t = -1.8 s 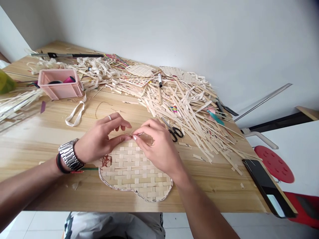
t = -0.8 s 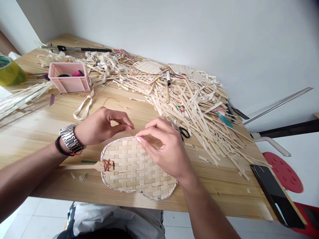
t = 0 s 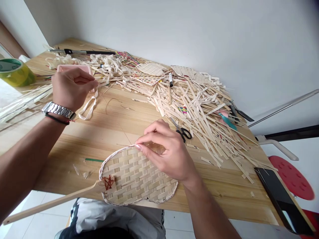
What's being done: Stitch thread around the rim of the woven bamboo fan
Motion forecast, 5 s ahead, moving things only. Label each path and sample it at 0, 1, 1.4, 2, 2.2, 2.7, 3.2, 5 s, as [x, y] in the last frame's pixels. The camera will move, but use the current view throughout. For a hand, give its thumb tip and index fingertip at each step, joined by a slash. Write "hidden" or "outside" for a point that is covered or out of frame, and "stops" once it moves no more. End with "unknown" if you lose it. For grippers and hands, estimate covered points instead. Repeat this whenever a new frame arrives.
woven bamboo fan: [137, 175] [151, 166] [152, 164] [151, 164] [151, 164] [151, 164] [150, 166] [148, 165]
needle with thin thread: hidden [126, 109] [140, 136] [140, 136] [140, 136] [139, 136] [138, 137] [143, 135]
right hand: [139, 144]/[137, 145] [150, 137]/[148, 137] [153, 135]/[151, 136] [152, 135]/[150, 136] [151, 135]/[150, 136] [150, 135]/[148, 136] [147, 137]/[146, 138] [143, 137]/[145, 136]

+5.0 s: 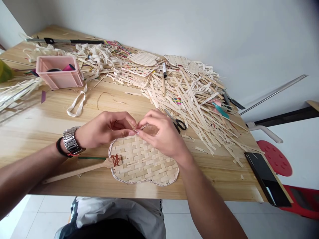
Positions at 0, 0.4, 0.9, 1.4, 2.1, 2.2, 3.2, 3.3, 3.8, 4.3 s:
woven bamboo fan: [143, 159] [142, 158] [151, 155] [155, 151] [145, 157] [145, 157] [142, 160] [142, 160] [140, 162] [141, 163]
needle with thin thread: [136, 129] [132, 129] [97, 95] [35, 47] [134, 126] stops
left hand: [134, 135]/[137, 131] [132, 128]/[130, 131] [92, 70]/[88, 78] [47, 45]/[56, 63] [130, 127]/[130, 128] [130, 128]/[130, 128] [128, 129]/[126, 132] [128, 130]/[125, 133] stops
right hand: [137, 131]/[138, 131] [137, 132]/[138, 131] [146, 127]/[146, 127] [153, 123]/[152, 125] [143, 128]/[142, 129] [143, 127]/[141, 130] [140, 128]/[139, 131] [139, 128]/[139, 131] [138, 128]/[138, 131] [137, 129]/[136, 133]

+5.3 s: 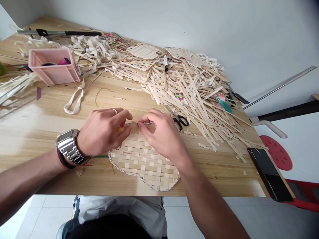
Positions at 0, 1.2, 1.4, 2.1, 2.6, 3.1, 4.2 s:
woven bamboo fan: [143, 158] [142, 157] [142, 158] [142, 160] [142, 160] [141, 163] [149, 158]
needle with thin thread: [134, 123] [136, 124] [136, 123] [131, 127] [124, 115] [105, 93] [61, 59]
left hand: [131, 126]/[130, 122] [135, 127]/[134, 116] [135, 126]/[137, 122] [129, 126]/[133, 132] [122, 114]/[124, 115] [102, 91]/[99, 91] [40, 42]/[46, 47]
right hand: [140, 124]/[139, 126] [139, 124]/[139, 128] [139, 125]/[138, 128] [137, 129]/[135, 133] [139, 129]/[138, 133] [141, 129]/[139, 133] [141, 128]/[141, 132]

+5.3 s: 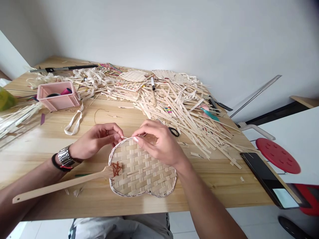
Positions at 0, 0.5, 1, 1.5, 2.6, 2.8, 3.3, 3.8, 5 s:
right hand: [136, 138]/[134, 139] [135, 140]/[133, 141] [135, 140]/[133, 142] [134, 141]/[131, 142] stops

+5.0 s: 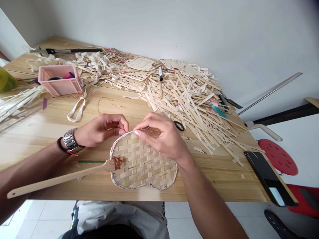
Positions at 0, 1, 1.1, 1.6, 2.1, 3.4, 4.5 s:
woven bamboo fan: [143, 161] [141, 163] [141, 163] [141, 164] [142, 167] [143, 162] [158, 144]
needle with thin thread: [126, 131] [127, 133] [127, 133] [126, 133] [127, 133] [131, 132] [79, 81]
left hand: [127, 133]/[127, 136] [127, 134]/[127, 139] [127, 135]/[127, 139] [127, 133]/[127, 138] [129, 134]/[127, 139] [130, 134]/[132, 137] [78, 81]/[77, 83]
right hand: [137, 132]/[135, 132] [135, 134]/[133, 134] [134, 134]/[132, 134] [134, 134]/[133, 134] [132, 135]/[131, 135] [133, 133]/[134, 133] [157, 117]/[155, 118]

